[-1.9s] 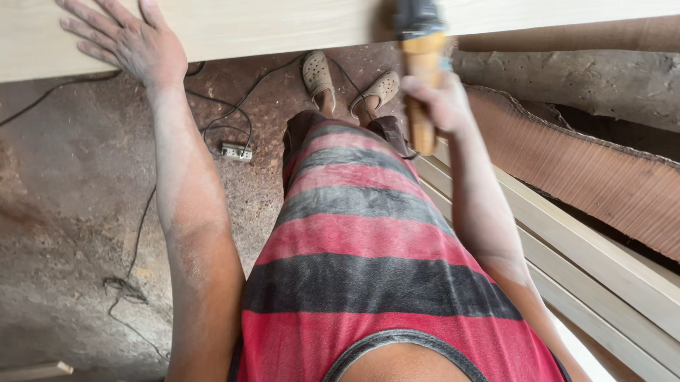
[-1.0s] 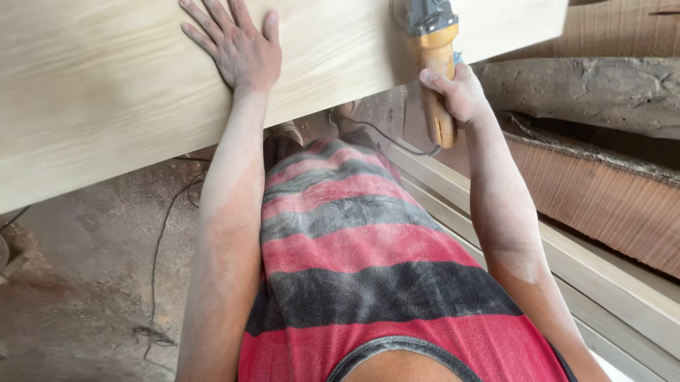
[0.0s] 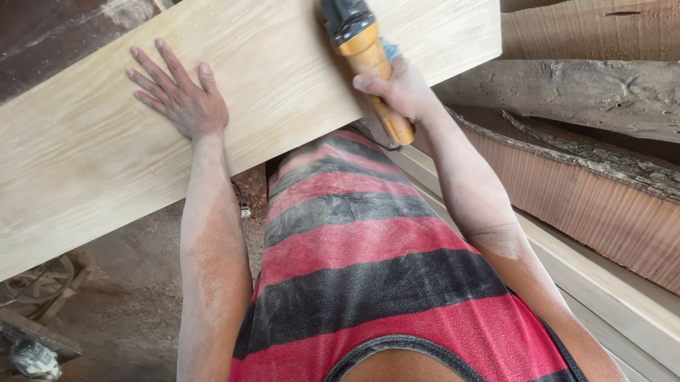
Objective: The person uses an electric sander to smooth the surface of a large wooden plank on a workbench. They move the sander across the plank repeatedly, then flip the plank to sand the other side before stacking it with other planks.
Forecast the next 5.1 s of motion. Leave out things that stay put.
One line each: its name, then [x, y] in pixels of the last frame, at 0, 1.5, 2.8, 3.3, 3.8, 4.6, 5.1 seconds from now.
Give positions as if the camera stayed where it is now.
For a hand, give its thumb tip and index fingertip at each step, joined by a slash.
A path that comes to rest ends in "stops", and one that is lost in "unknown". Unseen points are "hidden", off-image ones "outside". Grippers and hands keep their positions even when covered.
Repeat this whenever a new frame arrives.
yellow electric disc sander: [368, 59] [435, 32] outside [427, 10] [437, 11] [446, 43] [240, 126]
large pale wooden plank: [234, 106] [216, 99] [213, 97] [210, 93] [209, 94] [202, 113] [187, 132]
left hand: [205, 63]/[158, 39] [202, 65]/[156, 41] [206, 63]/[161, 41] [203, 68]/[159, 43] [204, 65]/[159, 40] [210, 63]/[168, 45] [98, 123]/[65, 115]
right hand: [362, 83]/[380, 70] [423, 45]/[426, 38] outside outside outside [433, 50]/[435, 47] [235, 150]/[244, 121]

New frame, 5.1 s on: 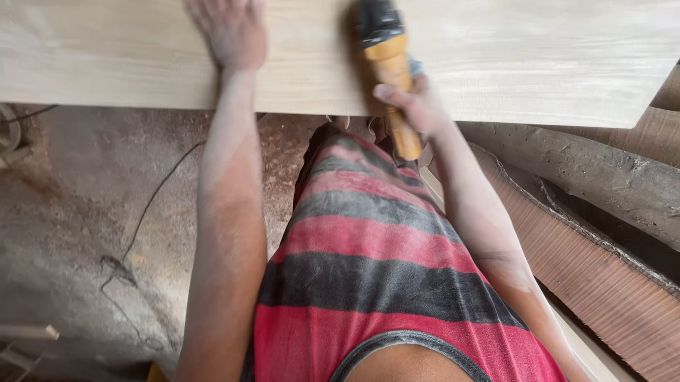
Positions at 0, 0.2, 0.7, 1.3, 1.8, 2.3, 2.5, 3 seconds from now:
yellow electric disc sander: [391, 70] [348, 55] [518, 37] [395, 12] [524, 5] [627, 15] [659, 24] [609, 46]
large pale wooden plank: [308, 53] [294, 54] [300, 41] [297, 36] [303, 18] [328, 25] [337, 20] [346, 29]
left hand: outside [188, 2]/outside outside outside outside outside outside outside
right hand: [378, 90]/[389, 69] [340, 75]/[357, 57] [509, 38]/[509, 41] [386, 20]/[391, 21] [513, 10]/[509, 14] [630, 6]/[612, 20] [673, 8]/[647, 26] [598, 55]/[590, 50]

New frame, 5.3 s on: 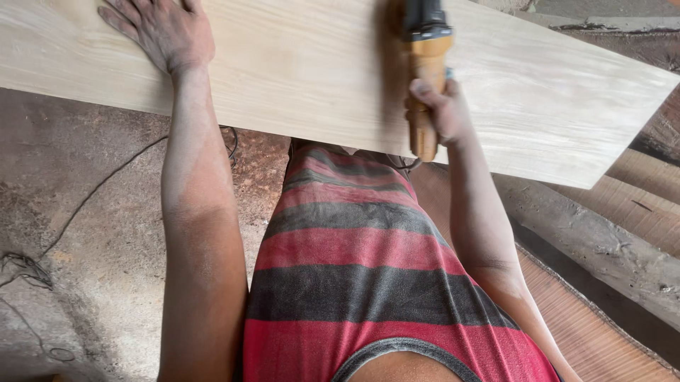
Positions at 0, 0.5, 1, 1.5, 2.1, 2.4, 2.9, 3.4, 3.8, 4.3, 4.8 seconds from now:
yellow electric disc sander: [427, 66] [533, 111] [576, 141] [602, 141] [570, 139] [611, 165] [586, 187] [563, 202] [516, 163] [344, 76] [412, 45]
large pale wooden plank: [308, 69] [346, 58] [435, 78] [446, 83] [446, 79] [444, 79] [434, 79] [402, 80] [363, 73] [259, 53] [239, 41]
left hand: outside outside [504, 44]/outside [497, 39]/outside [496, 40]/outside [495, 38]/outside [503, 33]/outside [448, 57]/[458, 12] [367, 28]/outside outside outside
right hand: [416, 81]/[417, 76] [527, 114]/[520, 109] [572, 150]/[562, 143] [600, 144]/[588, 139] [567, 149]/[557, 149] [608, 165]/[593, 160] [577, 190]/[565, 186] [555, 209]/[545, 203] [507, 170]/[498, 169] [336, 98]/[345, 80] [401, 60]/[399, 56]

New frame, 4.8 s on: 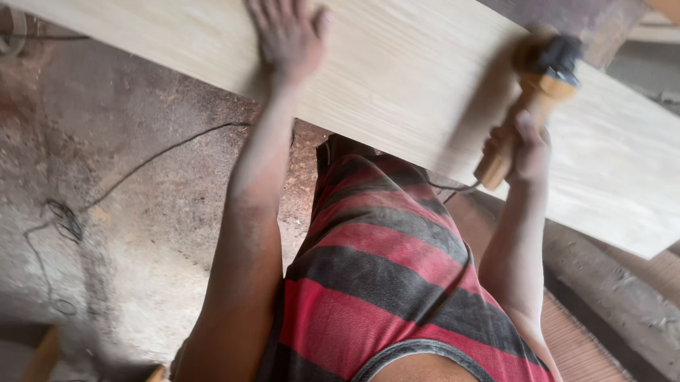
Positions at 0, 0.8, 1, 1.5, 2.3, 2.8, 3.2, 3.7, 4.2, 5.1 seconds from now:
yellow electric disc sander: [533, 104] [604, 223] [611, 321] [620, 315] [620, 243] outside outside outside outside outside
large pale wooden plank: [372, 69] [380, 73] [389, 86] [412, 60] [464, 2] outside outside outside outside outside
left hand: [333, 21]/outside [396, 134]/[423, 117] [395, 131]/[432, 118] unknown
right hand: [522, 115]/[513, 110] [567, 250]/[574, 219] [589, 321]/[594, 298] [590, 319]/[597, 297] [582, 270]/[603, 241] outside outside outside outside outside

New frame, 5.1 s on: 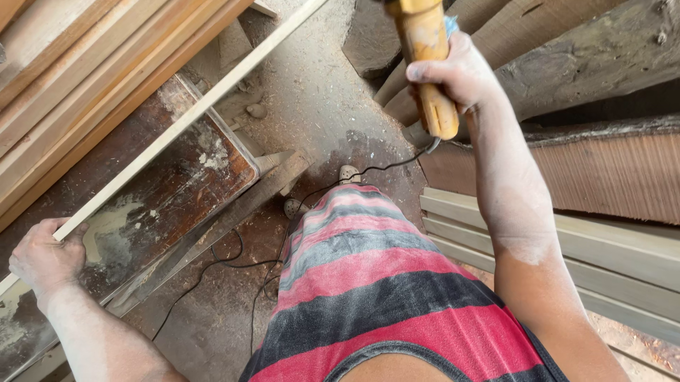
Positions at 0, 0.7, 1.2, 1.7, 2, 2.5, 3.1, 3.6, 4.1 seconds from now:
yellow electric disc sander: [425, 45] [299, 123] [152, 233] [239, 177] [253, 165] [124, 143] [7, 172] [272, 312] [350, 344]
large pale wooden plank: [159, 143] [119, 182] [137, 158] [159, 129] [123, 159] [44, 232] [44, 232] [56, 202] [29, 246]
left hand: [82, 232]/[73, 235] [92, 212]/[88, 217] unknown
right hand: [415, 72]/[419, 43] [297, 152]/[294, 128] [160, 260]/[161, 237] [244, 198]/[242, 180] [263, 184]/[257, 171] [92, 127]/[108, 128] [2, 188]/[23, 175] [248, 316]/[264, 302] [334, 341]/[342, 334]

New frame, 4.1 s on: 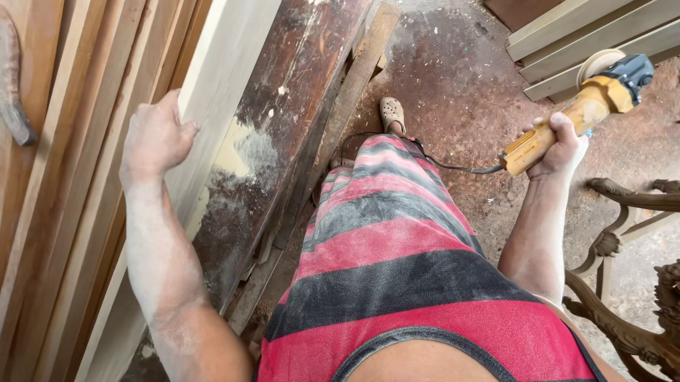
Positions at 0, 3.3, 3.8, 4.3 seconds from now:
yellow electric disc sander: [584, 110] outside outside outside
large pale wooden plank: [191, 149] hidden hidden outside
right hand: [558, 119]/[559, 115] outside outside outside

